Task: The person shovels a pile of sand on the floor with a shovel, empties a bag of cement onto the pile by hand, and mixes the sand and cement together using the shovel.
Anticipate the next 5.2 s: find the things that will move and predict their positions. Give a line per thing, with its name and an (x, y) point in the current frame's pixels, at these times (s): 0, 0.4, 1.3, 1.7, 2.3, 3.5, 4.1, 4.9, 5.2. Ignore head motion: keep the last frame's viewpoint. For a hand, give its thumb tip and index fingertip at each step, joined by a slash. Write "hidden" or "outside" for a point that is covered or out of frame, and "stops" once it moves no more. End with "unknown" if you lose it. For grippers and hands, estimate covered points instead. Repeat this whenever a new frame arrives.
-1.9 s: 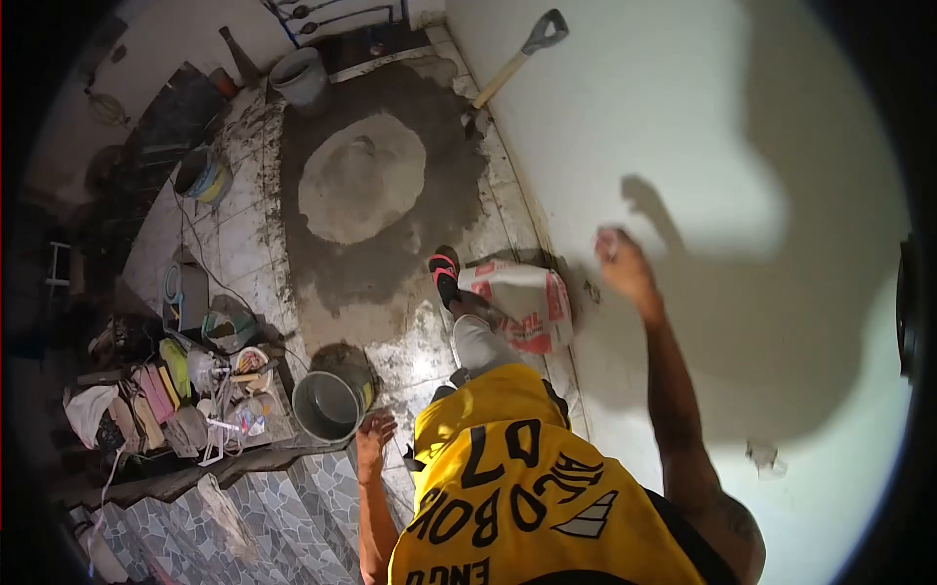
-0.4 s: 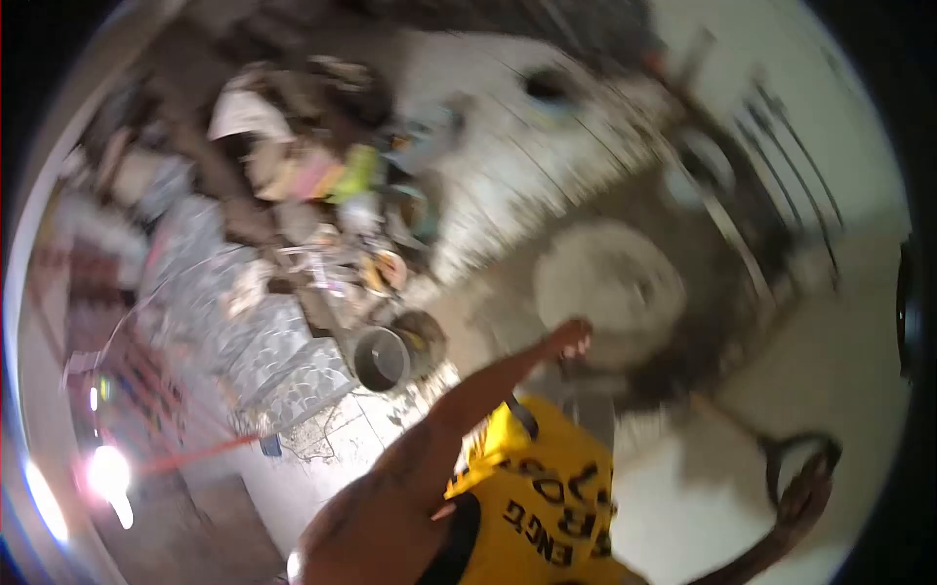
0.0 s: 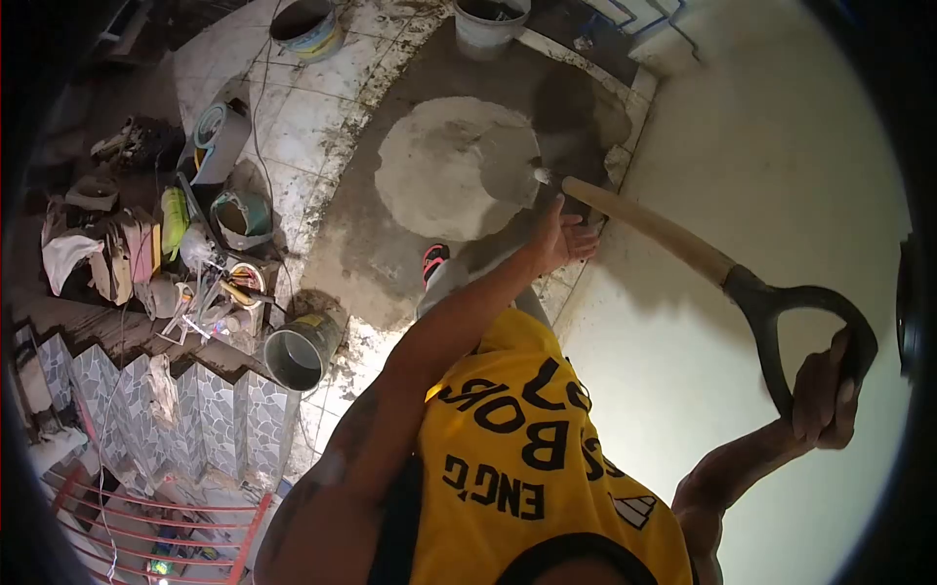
shovel with wooden shaft and black D-grip: (622, 211) (601, 211) (553, 232) (556, 250) (556, 232) (515, 224) (482, 272) (520, 278) (514, 286)
left hand: (560, 198)/(582, 221) (563, 165)/(576, 175) (560, 258)/(558, 264) (569, 288)/(558, 287) (580, 274)/(570, 271) (521, 255)/(518, 263) (487, 287)/(476, 277) (525, 303)/(515, 292) (514, 310)/(506, 298)
right hand: (846, 385)/(842, 335) (739, 429)/(756, 410) (614, 383)/(611, 381) (614, 420)/(614, 417) (602, 410)/(606, 406) (567, 375)/(585, 353) (508, 404)/(505, 401) (530, 409)/(526, 422) (518, 396)/(516, 404)

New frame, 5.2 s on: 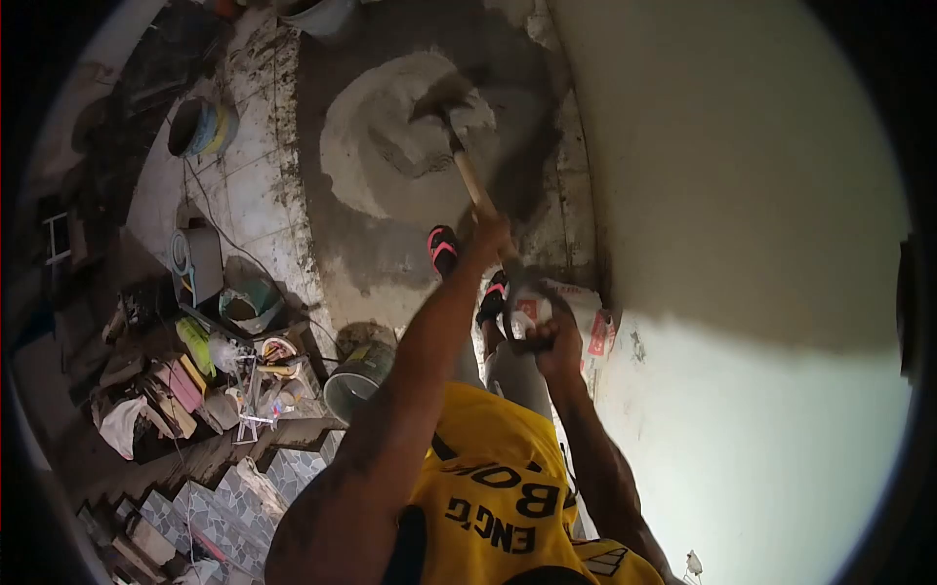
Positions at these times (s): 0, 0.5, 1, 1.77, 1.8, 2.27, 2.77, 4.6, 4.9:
shovel with wooden shaft and black D-grip: (474, 184) (482, 212) (342, 155) (164, 35) (170, 31) outside outside outside outside
narrow broken tile piece: hidden hidden hidden hidden hidden hidden (152, 30) (204, 35) (193, 34)
left hand: (506, 215)/(492, 210) (528, 252)/(511, 242) (395, 170)/(398, 178) (211, 251)/(220, 250) (206, 270)/(214, 270) (184, 282)/(190, 287) (126, 123)/(133, 126) (213, 54)/(212, 57) (201, 56)/(201, 61)
right hand: (557, 309)/(559, 320) (601, 361)/(601, 374) (386, 322)/(410, 280) unknown

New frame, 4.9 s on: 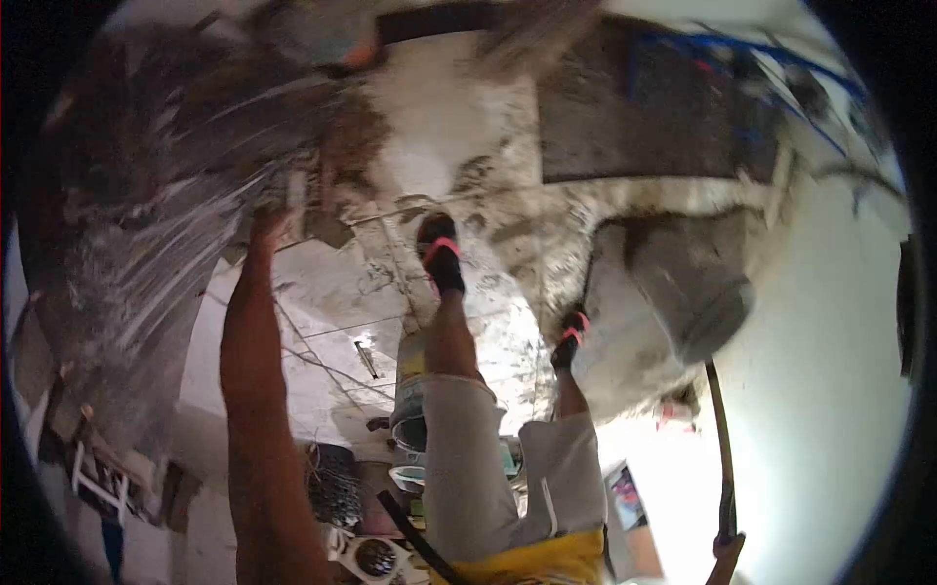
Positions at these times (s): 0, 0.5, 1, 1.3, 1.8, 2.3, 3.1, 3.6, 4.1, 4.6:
shovel with wooden shaft and black D-grip: (722, 424) (732, 466) (722, 472) (713, 455) (723, 452) (706, 443) (679, 423) (657, 400) stops
narrow broken tile piece: (294, 203) (746, 553) (724, 493) (713, 484) (724, 484) (705, 485) (670, 473) (654, 411) (651, 402) (660, 402)
left hand: (293, 206)/(288, 207) (673, 482)/(667, 465) (709, 470)/(700, 465) (705, 470)/(699, 468) (716, 468)/(713, 469) (704, 461)/(701, 446) (672, 438)/(675, 428) (653, 411)/(652, 396) (653, 405)/(653, 391) (649, 399)/(653, 383)
right hand: (727, 537)/(737, 533) (693, 531)/(694, 521) (688, 539)/(679, 542) (686, 491)/(676, 482) (712, 482)/(717, 472) (688, 476)/(687, 471) (661, 458)/(659, 452) (629, 396)/(628, 394) (634, 394)/(635, 388) (644, 395)/(648, 389)

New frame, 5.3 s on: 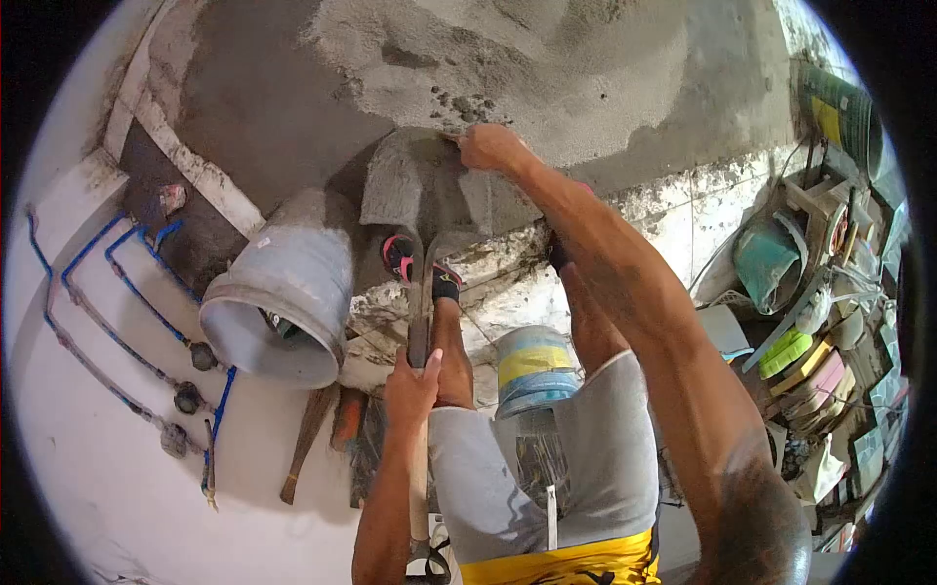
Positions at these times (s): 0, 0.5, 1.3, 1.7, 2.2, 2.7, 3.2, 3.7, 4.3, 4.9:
shovel with wooden shaft and black D-grip: (417, 380) (430, 376) (441, 388) (430, 377) (429, 374) (429, 372) (430, 370) (434, 362) (454, 353) (443, 341)
narrow broken tile piece: (457, 137) (507, 211) (493, 214) (483, 174) (485, 154) (461, 146) (457, 149) (466, 156) (491, 161) (487, 170)
left hand: (435, 347)/(413, 353) (455, 349)/(441, 348) (458, 362)/(429, 344) (448, 351)/(422, 335) (443, 359)/(414, 338) (448, 353)/(418, 336) (441, 350)/(417, 338) (448, 361)/(423, 340) (479, 332)/(459, 313) (468, 328)/(461, 325)
right hand: (467, 148)/(457, 138) (521, 223)/(512, 211) (493, 256)/(506, 231) (491, 194)/(485, 169) (499, 164)/(490, 154) (470, 154)/(456, 137) (470, 158)/(451, 141) (487, 168)/(475, 161) (519, 185)/(520, 186) (513, 192)/(505, 176)

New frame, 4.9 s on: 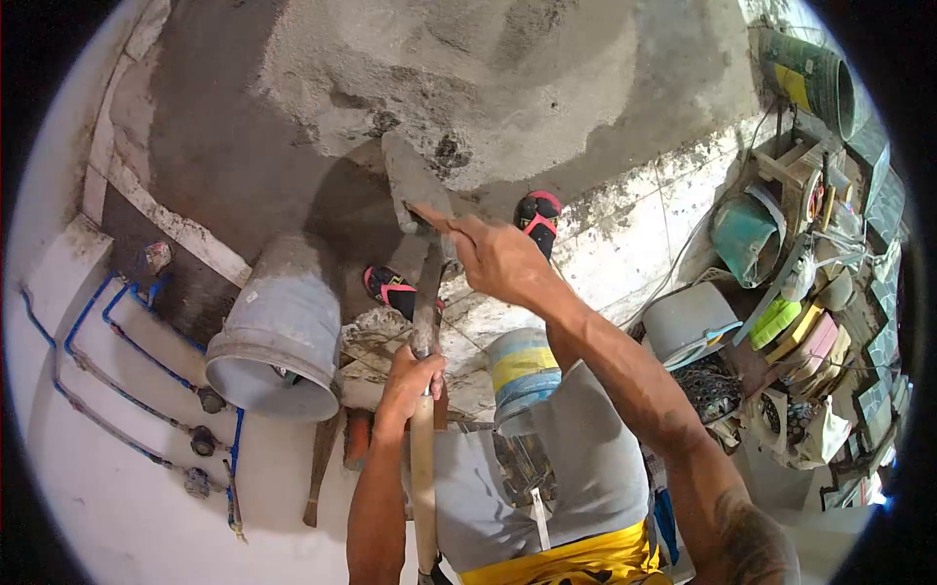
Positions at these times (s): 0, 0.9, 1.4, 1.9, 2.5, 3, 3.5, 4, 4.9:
shovel with wooden shaft and black D-grip: (423, 373) (426, 374) (443, 382) (463, 532) outside outside outside outside outside
narrow broken tile piece: (435, 221) (442, 193) (528, 217) (523, 184) (714, 332) (742, 528) (766, 299) (860, 450) (716, 308)
left hand: (443, 359)/(438, 356) (448, 358)/(443, 354) (464, 354)/(450, 337) (495, 501)/(483, 455) (546, 576)/(539, 523) outside/(577, 566) outside outside outside
right hand: (461, 239)/(453, 222) (457, 201)/(463, 202) (552, 231)/(547, 230) (552, 203)/(539, 191) (743, 368)/(715, 328) (725, 530)/(761, 495) (775, 336)/(753, 297) (865, 443)/(871, 400) (733, 322)/(720, 276)

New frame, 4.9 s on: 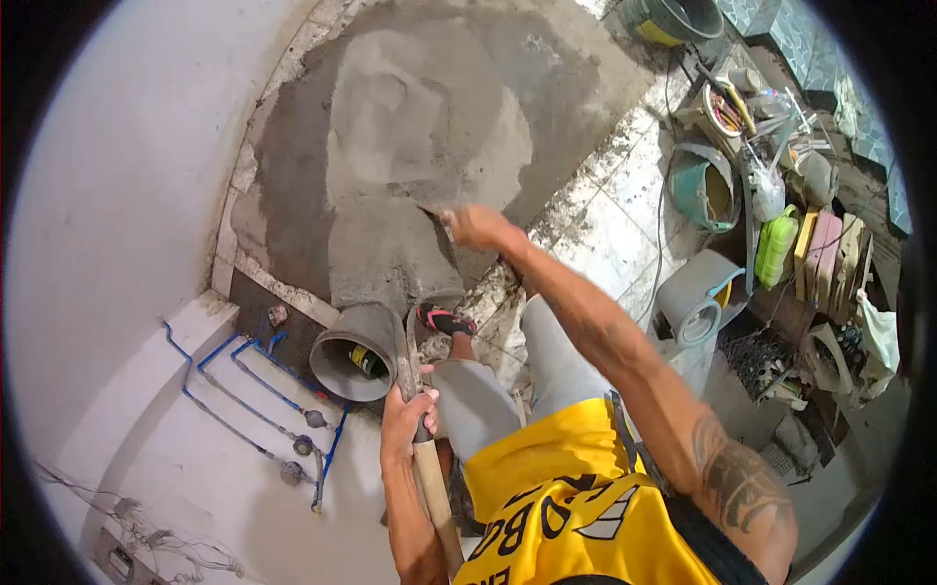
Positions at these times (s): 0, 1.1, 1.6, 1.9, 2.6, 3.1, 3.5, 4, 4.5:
shovel with wooden shaft and black D-grip: (423, 443) (402, 421) (409, 421) (415, 419) (404, 422) (398, 422) (400, 424) (401, 431) (395, 437)
narrow broken tile piece: (438, 216) (427, 304) (425, 289) (424, 280) (396, 238) (424, 286) (415, 280) (401, 231) (410, 237)
left hand: (436, 397)/(430, 372) (380, 357)/(411, 351) (382, 353)/(412, 342) (389, 355)/(421, 340) (376, 354)/(406, 340) (368, 358)/(396, 343) (369, 361)/(399, 346) (368, 361)/(397, 347) (363, 374)/(390, 358)
right hand: (455, 218)/(438, 207) (441, 325)/(445, 310) (435, 315)/(441, 293) (439, 306)/(442, 289) (413, 266)/(419, 245) (441, 319)/(442, 293) (427, 309)/(430, 289) (418, 265)/(416, 232) (425, 265)/(425, 239)

